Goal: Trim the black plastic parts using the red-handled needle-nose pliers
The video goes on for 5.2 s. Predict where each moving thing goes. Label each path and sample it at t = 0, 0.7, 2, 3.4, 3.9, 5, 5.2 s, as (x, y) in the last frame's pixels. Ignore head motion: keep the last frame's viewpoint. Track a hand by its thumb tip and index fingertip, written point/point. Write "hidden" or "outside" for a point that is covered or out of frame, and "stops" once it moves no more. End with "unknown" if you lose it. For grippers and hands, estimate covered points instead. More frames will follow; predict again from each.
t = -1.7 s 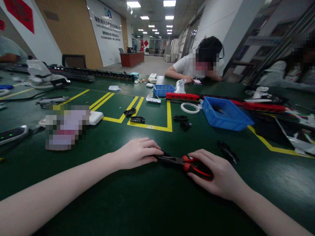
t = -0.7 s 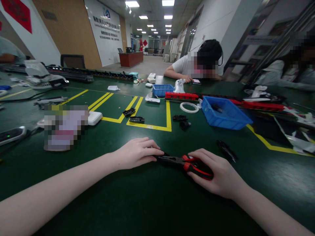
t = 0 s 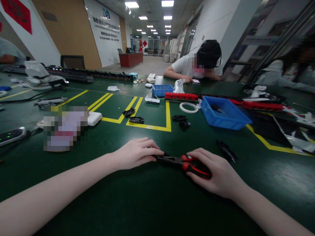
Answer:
right hand: (190, 171)/(186, 156) (189, 167)/(183, 149) (190, 170)/(187, 154) (187, 171)/(186, 156) stops

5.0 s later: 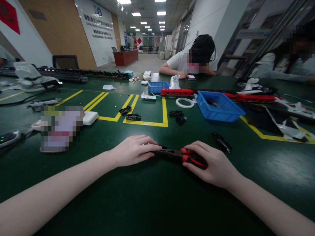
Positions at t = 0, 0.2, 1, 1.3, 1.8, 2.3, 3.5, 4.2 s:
left hand: (152, 154)/(161, 148) (152, 155)/(161, 148) (151, 154)/(157, 151) (152, 154)/(156, 151) (152, 154)/(156, 151) (152, 154)/(159, 149) (152, 155)/(157, 153) (151, 156)/(159, 150)

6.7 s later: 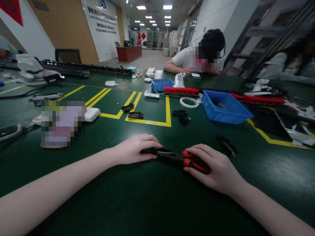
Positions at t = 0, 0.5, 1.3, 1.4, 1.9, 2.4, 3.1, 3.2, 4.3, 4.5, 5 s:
left hand: (154, 156)/(163, 148) (154, 156)/(163, 149) (154, 157)/(163, 152) (154, 157)/(163, 153) (154, 157)/(161, 154) (154, 158)/(160, 155) (153, 157)/(160, 154) (153, 157)/(161, 154) (154, 156)/(162, 148) stops

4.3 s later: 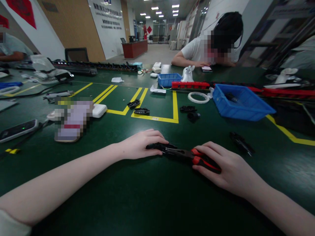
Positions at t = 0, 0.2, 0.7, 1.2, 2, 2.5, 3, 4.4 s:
red-handled needle-nose pliers: (195, 157) (195, 156) (197, 156) (196, 155) (201, 149) (198, 148) (198, 149) (213, 142)
left hand: (161, 153)/(169, 145) (161, 153)/(169, 145) (161, 153)/(170, 144) (161, 153)/(170, 145) (160, 154)/(168, 146) (160, 153)/(167, 148) (157, 153)/(166, 151) (167, 152)/(170, 150)
right hand: (197, 165)/(194, 150) (196, 165)/(193, 150) (199, 165)/(195, 150) (198, 164)/(195, 148) (203, 157)/(201, 139) (201, 157)/(199, 140) (200, 158)/(197, 140) (216, 150)/(216, 133)

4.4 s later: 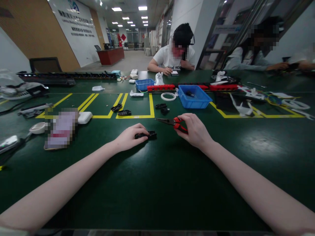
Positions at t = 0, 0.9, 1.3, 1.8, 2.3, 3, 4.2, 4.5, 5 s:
red-handled needle-nose pliers: (176, 124) (175, 133) (176, 133) (176, 133) (175, 135) stops
black plastic part: (147, 136) (152, 140) (152, 140) (153, 141) (153, 142) (153, 143) stops
left hand: (147, 137)/(150, 136) (154, 142)/(158, 141) (155, 142)/(157, 141) (156, 144)/(155, 144) (158, 147)/(159, 134) (159, 148)/(157, 141) stops
right hand: (178, 129)/(176, 118) (180, 133)/(172, 127) (179, 134)/(173, 128) (180, 134)/(173, 128) (178, 136)/(172, 129) (178, 137)/(172, 132) (178, 138)/(172, 133) (178, 139)/(172, 134) (179, 137)/(172, 132)

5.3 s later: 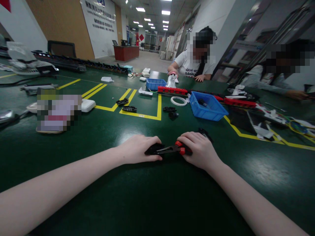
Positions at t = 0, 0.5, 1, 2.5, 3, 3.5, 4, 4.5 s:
red-handled needle-nose pliers: (180, 147) (182, 144) (182, 140) stops
black plastic part: (155, 149) (155, 149) (156, 151) (157, 155) (156, 157) (156, 156) (155, 157) (157, 154)
left hand: (161, 159)/(159, 146) (161, 158)/(160, 146) (161, 160)/(163, 146) (161, 166)/(163, 149) (162, 168)/(163, 152) (162, 167)/(163, 152) (160, 167)/(162, 154) (163, 164)/(162, 151)
right hand: (184, 148)/(177, 141) (185, 146)/(179, 137) (176, 144)/(181, 136) (173, 157)/(166, 157) (167, 159)/(164, 161) (165, 158)/(162, 160) (163, 160)/(159, 162) (167, 155)/(162, 149)

